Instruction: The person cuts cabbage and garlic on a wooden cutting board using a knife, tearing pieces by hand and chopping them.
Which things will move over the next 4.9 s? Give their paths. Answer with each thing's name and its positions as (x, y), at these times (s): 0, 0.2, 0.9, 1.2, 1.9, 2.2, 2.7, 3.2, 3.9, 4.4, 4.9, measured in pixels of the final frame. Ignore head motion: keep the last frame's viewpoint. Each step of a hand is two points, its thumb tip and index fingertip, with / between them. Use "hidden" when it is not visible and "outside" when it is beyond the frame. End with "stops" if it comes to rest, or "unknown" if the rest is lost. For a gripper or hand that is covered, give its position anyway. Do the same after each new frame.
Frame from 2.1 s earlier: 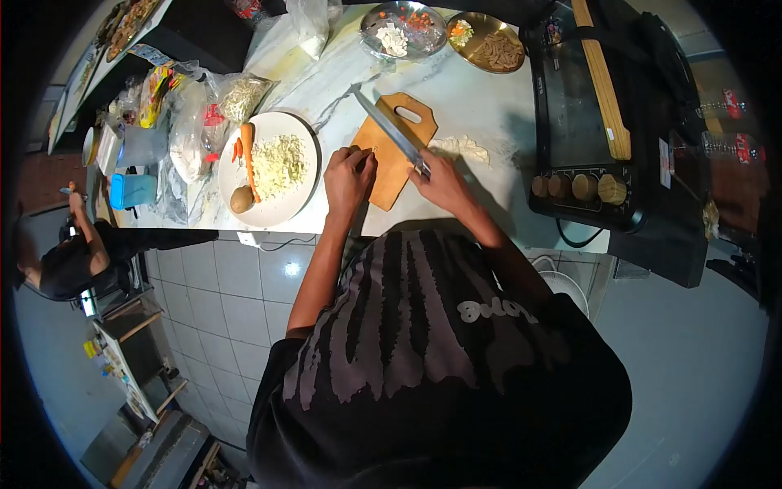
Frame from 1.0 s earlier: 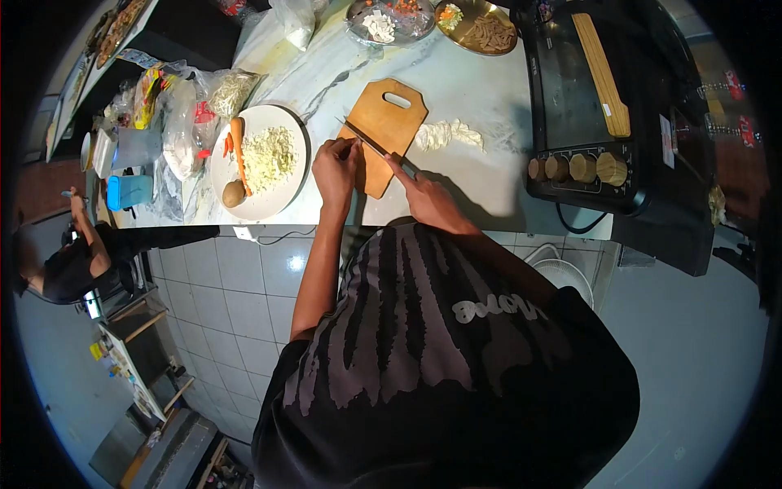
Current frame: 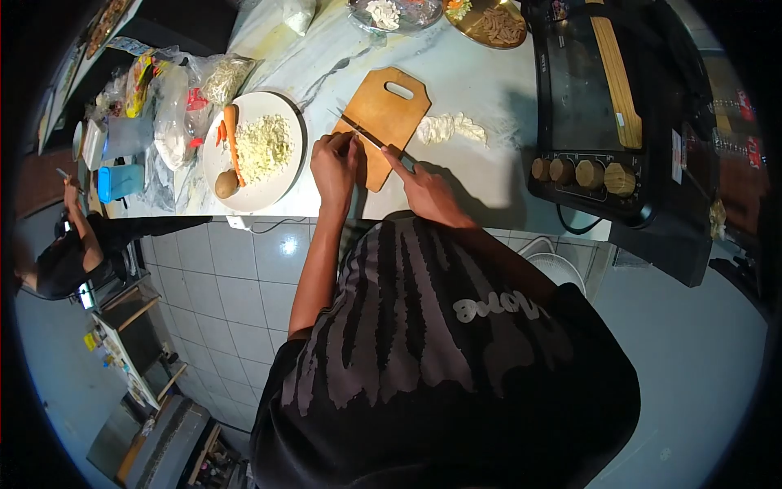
large kitchen knife: (379, 144) (381, 141) (378, 146) (377, 139) (398, 151) (391, 159) (303, 165) (304, 157) (304, 156) (483, 105) (505, 86)
smaller cabbage leaf piece: (472, 128) (472, 128) (472, 128) (472, 128) (472, 128) (472, 128) (472, 128) (472, 128) (472, 128) (472, 128) (485, 110)
left hand: (354, 135)/(348, 131) (354, 136)/(348, 133) (350, 137)/(343, 134) (352, 137)/(347, 134) (366, 130)/(358, 110) (353, 131)/(352, 119) (275, 161)/(248, 141) (288, 155)/(247, 137) (214, 139)/(236, 156) (408, 146)/(395, 108) (410, 147)/(402, 111)
right hand: (410, 182)/(386, 144) (414, 184)/(391, 145) (417, 180)/(388, 145) (413, 175)/(391, 141) (426, 182)/(415, 149) (411, 180)/(400, 147) (321, 171)/(306, 150) (332, 165)/(312, 139) (356, 165)/(342, 150) (476, 137)/(491, 128) (498, 114)/(509, 110)

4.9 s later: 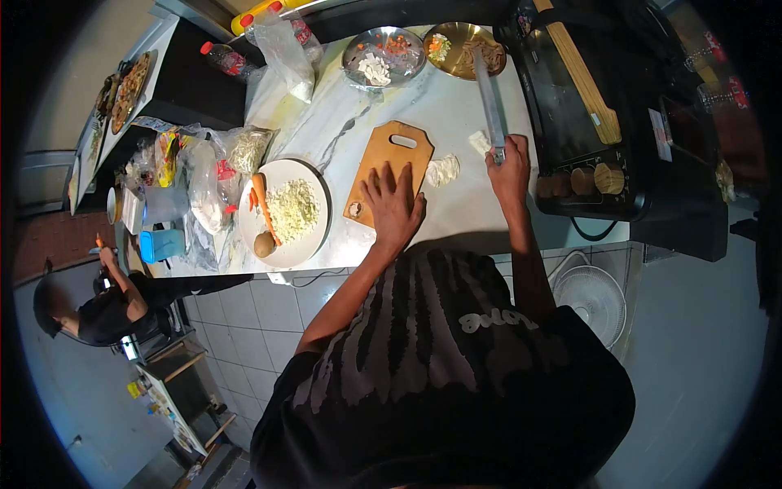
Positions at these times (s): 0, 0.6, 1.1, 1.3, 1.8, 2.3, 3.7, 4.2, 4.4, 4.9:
large kitchen knife: (494, 116) (464, 123) (447, 123) (450, 126) (506, 113) (451, 113) (398, 136) (401, 136) (408, 141) (401, 155)
larger cabbage leaf piece: (442, 170) (446, 160) (417, 149) (419, 157) (465, 189) (472, 194) stops
smaller cabbage leaf piece: (480, 143) (482, 142) (484, 141) (484, 141) (482, 143) (425, 152) (364, 181) (375, 177) (378, 175) (381, 174)
left hand: (421, 191)/(407, 160) (431, 155)/(435, 156) (417, 153)/(414, 147) (416, 160)/(415, 155) (457, 191)/(455, 179) (421, 164)/(416, 146) (359, 183)/(349, 162) (356, 173)/(357, 169) (355, 168)/(356, 163) (360, 170)/(354, 157)
right hand: (493, 144)/(503, 138) (448, 162)/(462, 150) (426, 154)/(440, 143) (429, 161)/(445, 150) (484, 146)/(501, 144) (441, 149)/(447, 146) (380, 185)/(393, 176) (392, 179)/(402, 172) (396, 177)/(403, 171) (404, 185)/(415, 177)

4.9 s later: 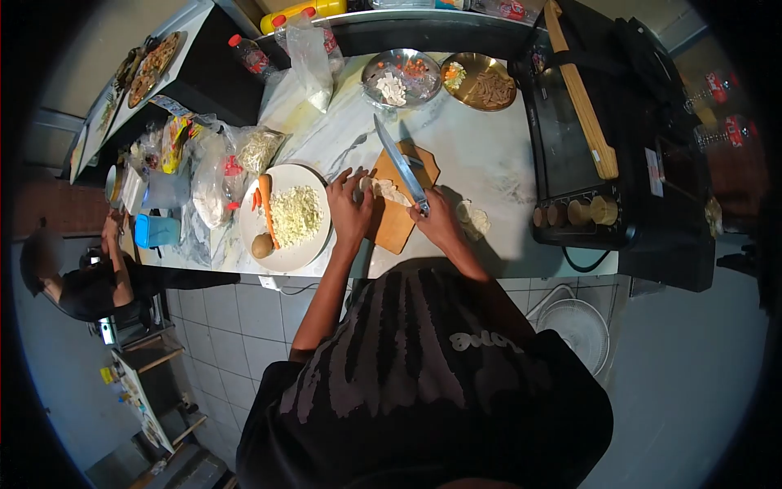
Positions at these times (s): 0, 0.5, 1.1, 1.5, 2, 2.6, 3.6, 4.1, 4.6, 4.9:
large kitchen knife: (408, 175) (408, 189) (396, 195) (384, 200) stops
left hand: (368, 184)/(364, 171) (390, 212)/(383, 191) (388, 225)/(383, 202) (573, 324)/(586, 327) (675, 179)/(675, 154) (623, 373)/(628, 374) (636, 384)/(626, 394) (595, 418)/(575, 432) outside outside
right hand: (409, 204)/(420, 197) (406, 215)/(413, 193) (396, 224)/(418, 200) (523, 344)/(532, 334) (584, 382)/(590, 373) (623, 370)/(635, 361) (610, 360)/(602, 345) (574, 416)/(566, 403) outside/(432, 480) outside/(381, 482)

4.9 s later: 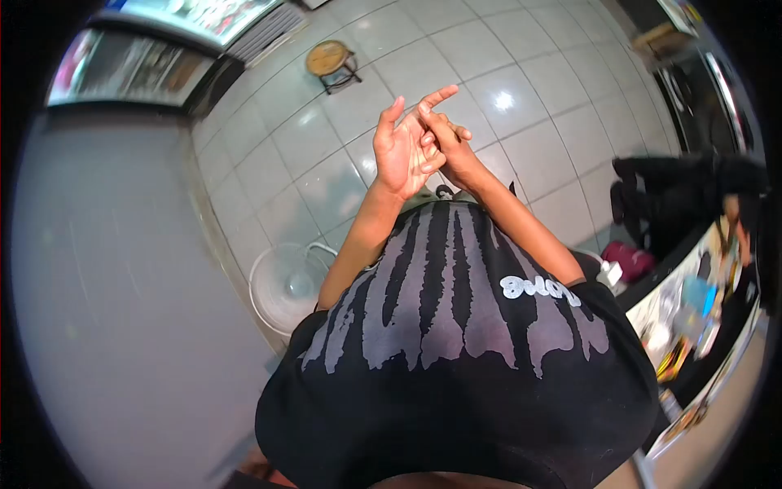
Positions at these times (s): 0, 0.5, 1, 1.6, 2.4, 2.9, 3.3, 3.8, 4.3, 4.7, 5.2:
large kitchen knife: (542, 404) (542, 404) (542, 404) (537, 411) (518, 427) (524, 437) (541, 430) (524, 436) (536, 428) (538, 418) (541, 420)
left hand: (393, 90)/(456, 90) (527, 153)/(550, 184) (600, 386)/(563, 399) (566, 415)/(570, 409) (551, 416)/(547, 419) (545, 411)/(542, 413) (538, 411)/(542, 410) (545, 418)/(544, 425) (540, 416)/(541, 423) (541, 416)/(541, 421) (540, 412)/(539, 415)
right hand: (428, 104)/(416, 131) (520, 167)/(493, 185) (583, 381)/(583, 364) (539, 399)/(536, 411) (531, 419)/(521, 421) (541, 423)/(532, 428) (540, 418)/(536, 425) (524, 427)/(520, 429) (525, 412)/(525, 428) (537, 391)/(532, 409) (534, 394)/(532, 410)

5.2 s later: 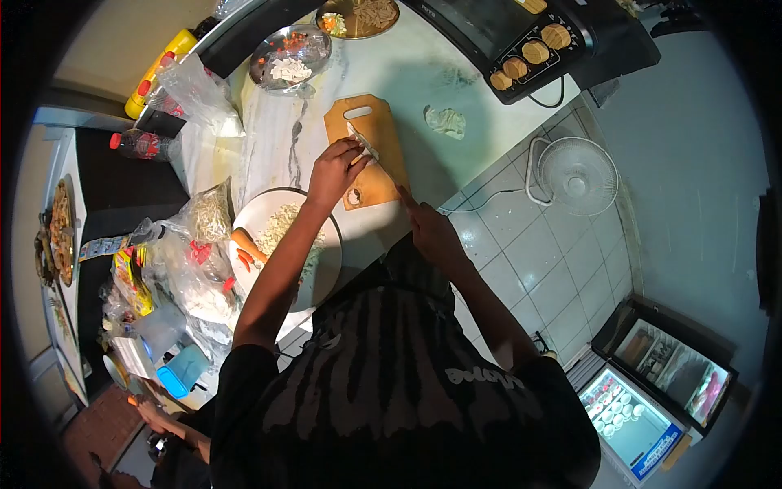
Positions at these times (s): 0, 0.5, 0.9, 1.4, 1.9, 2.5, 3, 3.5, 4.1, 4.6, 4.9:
large kitchen knife: (384, 170) (383, 167) (384, 169) (385, 173) (381, 169) (387, 174) (371, 160) (387, 153) (387, 153) (387, 153) hidden
left hand: (365, 156)/(360, 146) (365, 156)/(361, 146) (362, 162)/(364, 146) (364, 159)/(362, 146) (363, 161)/(364, 151) (364, 161)/(360, 152) (358, 167)/(354, 149) (577, 135)/(582, 128) outside (680, 135)/(670, 109) (639, 177)/(625, 172)
right hand: (412, 213)/(402, 181) (411, 211)/(401, 177) (417, 217)/(405, 182) (416, 223)/(407, 188) (404, 209)/(399, 177) (403, 213)/(398, 183) (391, 199)/(390, 171) (579, 168)/(593, 137) (658, 188)/(658, 170) (650, 160)/(653, 145) (647, 169)/(634, 150)

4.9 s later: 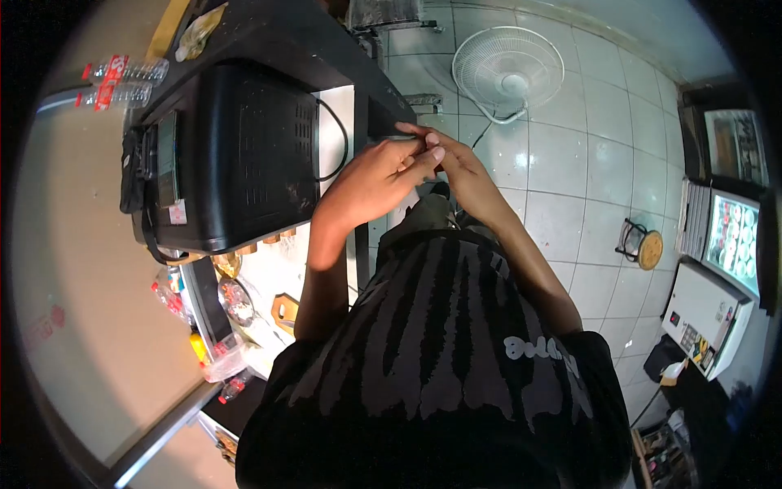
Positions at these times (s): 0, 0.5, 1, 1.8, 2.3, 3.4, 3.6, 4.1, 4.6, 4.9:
large kitchen knife: hidden hidden hidden hidden hidden (315, 339) (322, 325) (306, 291) (286, 292) (279, 302)
smaller cabbage leaf piece: (309, 332) (309, 332) (309, 332) (309, 332) (309, 332) (309, 332) (309, 332) (305, 327) (299, 338) (291, 340)
left hand: (437, 156)/(424, 165) (496, 164)/(490, 184) (415, 125)/(457, 157) (611, 344)/(597, 354) (573, 404)/(549, 412) (351, 396)/(352, 387) (331, 379)/(331, 372) (315, 338)/(305, 334) (295, 341)/(283, 338) (310, 341)/(309, 334)
right hand: (429, 136)/(400, 130) (509, 172)/(476, 156) (410, 166)/(405, 175) (585, 335)/(587, 319) (545, 403)/(555, 382) (353, 366)/(332, 361) (347, 344)/(330, 336) (323, 322)/(319, 309) (306, 327)/(301, 315) (304, 333)/(298, 321)

